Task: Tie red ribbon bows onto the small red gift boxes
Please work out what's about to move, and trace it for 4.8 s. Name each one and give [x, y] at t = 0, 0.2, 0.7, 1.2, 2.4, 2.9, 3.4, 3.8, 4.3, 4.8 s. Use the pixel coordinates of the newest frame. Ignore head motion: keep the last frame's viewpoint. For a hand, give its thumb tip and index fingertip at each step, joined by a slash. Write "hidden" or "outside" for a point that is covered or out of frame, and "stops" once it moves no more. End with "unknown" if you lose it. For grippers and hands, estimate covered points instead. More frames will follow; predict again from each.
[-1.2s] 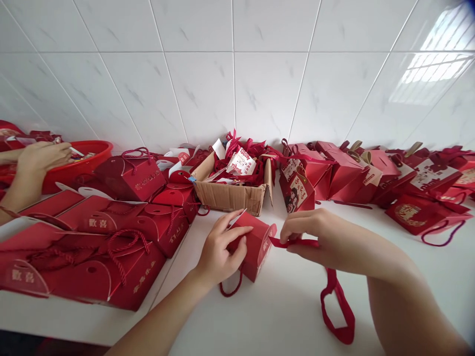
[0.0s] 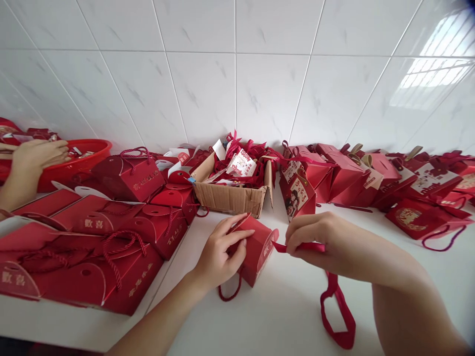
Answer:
small red gift box with cord handle: [255, 249] [258, 252] [259, 253] [258, 254] [261, 256] [261, 258] [259, 254] [259, 259] stops
red satin ribbon: [334, 300] [334, 303] [337, 299] [335, 302] [280, 291] [282, 284] [284, 278] [285, 273] [284, 268] [284, 268]
left hand: [242, 240]/[255, 231] [244, 242]/[258, 235] [245, 243]/[260, 236] [246, 243]/[260, 236] [247, 249]/[260, 241] [247, 250]/[261, 242] [251, 248]/[246, 228] [254, 254]/[249, 235] [252, 254]/[246, 243] [252, 254]/[247, 243]
right hand: [297, 250]/[293, 265] [295, 255]/[290, 270] [296, 255]/[292, 272] [284, 245]/[279, 247] [291, 242]/[285, 239] unknown

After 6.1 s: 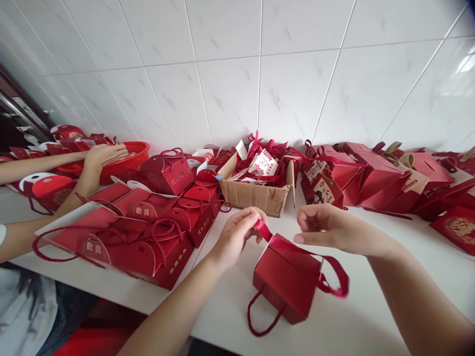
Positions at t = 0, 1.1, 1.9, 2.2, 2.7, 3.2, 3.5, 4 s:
small red gift box with cord handle: [286, 278] [264, 246] stops
red satin ribbon: [315, 257] [250, 221] [244, 225] [244, 223] [253, 221] [259, 222] [266, 226] [266, 226]
left hand: [259, 212]/[261, 228] [183, 123]/[190, 142] [177, 127]/[174, 145] [181, 132]/[177, 148] [203, 145]/[194, 158] [227, 149]/[220, 164] [220, 130]/[216, 154] [231, 137]/[236, 146]
right hand: [297, 248]/[313, 238] [292, 250]/[289, 235] [288, 234]/[285, 231] [289, 224]/[300, 233] [294, 229]/[311, 229] [290, 235]/[313, 240] [320, 208]/[343, 224] [380, 180]/[357, 194]

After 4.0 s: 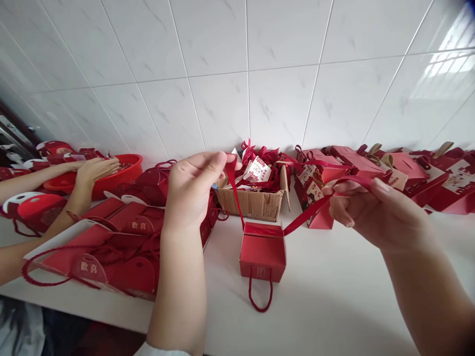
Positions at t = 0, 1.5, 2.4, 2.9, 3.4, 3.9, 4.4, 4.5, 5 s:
red satin ribbon: [263, 231] [288, 232] [292, 232] [279, 227] [279, 226] [281, 225] stops
left hand: [226, 152]/[230, 160] [259, 164]/[262, 152] [260, 163]/[260, 150] [259, 168]/[254, 138] [261, 167]/[260, 149] [266, 169]/[265, 151] [267, 168]/[244, 157] [267, 168]/[245, 155] [264, 166]/[243, 152]
right hand: [359, 183]/[341, 196] [360, 157]/[366, 157] [350, 162]/[354, 163] [346, 161]/[348, 163] [340, 158]/[342, 159] [341, 157]/[341, 160] [330, 161]/[332, 165] [332, 161]/[334, 165] [338, 159]/[342, 163]

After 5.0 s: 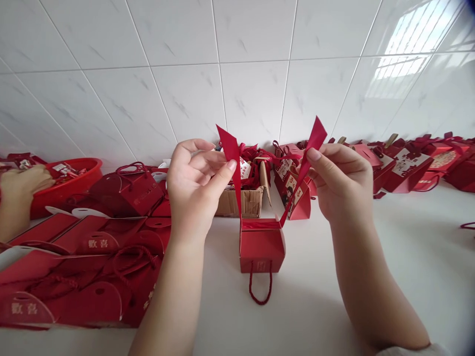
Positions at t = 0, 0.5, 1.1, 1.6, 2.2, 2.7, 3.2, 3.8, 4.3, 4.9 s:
red satin ribbon: [261, 224] [261, 223] [261, 224] [274, 172] [274, 174] [269, 175] [271, 181] [263, 204] [259, 195] [259, 189]
left hand: [239, 165]/[215, 150] [239, 165]/[216, 152] [243, 165]/[224, 153] [270, 178]/[266, 167] [272, 180]/[264, 165] [271, 180]/[261, 178] [272, 187]/[266, 181] [259, 194]/[255, 210] [246, 204]/[266, 203] [254, 190]/[256, 183]
right hand: [311, 153]/[314, 157] [311, 153]/[314, 155] [311, 153]/[311, 157] [282, 169]/[279, 169] [277, 179]/[271, 181] [270, 184]/[265, 181] [277, 182]/[271, 183] [278, 203]/[269, 211] [277, 189]/[263, 194] [276, 189]/[261, 190]

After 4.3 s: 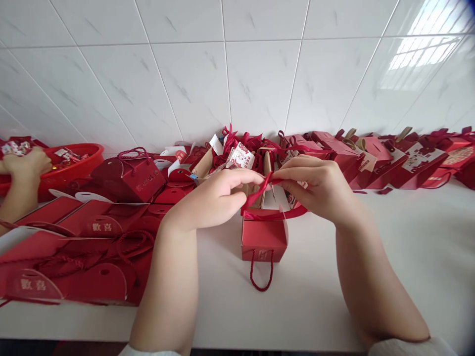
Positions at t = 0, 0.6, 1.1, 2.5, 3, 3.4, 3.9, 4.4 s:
red satin ribbon: [265, 184] [266, 176] [270, 180] [266, 217] [264, 219] [262, 222] [260, 222] [264, 229]
left hand: [250, 192]/[271, 193] [260, 178]/[262, 171] [232, 162]/[240, 156] [204, 231]/[211, 226] [200, 240]/[207, 236] [190, 239]/[198, 233] [192, 238]/[201, 234] [251, 217]/[254, 214]
right hand: [283, 179]/[268, 183] [283, 178]/[266, 179] [290, 178]/[294, 188] [319, 234]/[322, 243] [320, 239]/[325, 248] [328, 235]/[331, 244] [333, 232]/[336, 241] [274, 229]/[265, 207]

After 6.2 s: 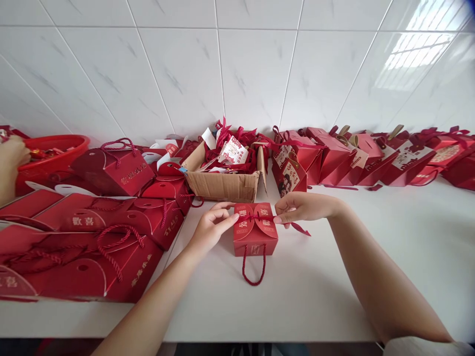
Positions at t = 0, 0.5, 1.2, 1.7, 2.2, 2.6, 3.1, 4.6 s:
small red gift box with cord handle: [255, 229] [255, 229] [256, 232] [256, 232] [256, 233] [256, 232] [256, 233] [269, 249]
red satin ribbon: [255, 217] [256, 216] [256, 216] [257, 218] [257, 216] [257, 218] [257, 219] [274, 235]
left hand: [238, 215]/[226, 229] [238, 216]/[221, 228] [243, 215]/[229, 228] [250, 223]/[237, 229] [246, 218]/[242, 234] [247, 219]/[245, 232] [246, 220]/[246, 230] [262, 231]/[264, 242]
right hand: [275, 224]/[289, 225] [274, 225]/[290, 223] [264, 210]/[256, 202] [262, 214]/[268, 207] [268, 223]/[275, 218] [271, 227]/[280, 222] [271, 228]/[280, 222] [287, 260]/[275, 235]

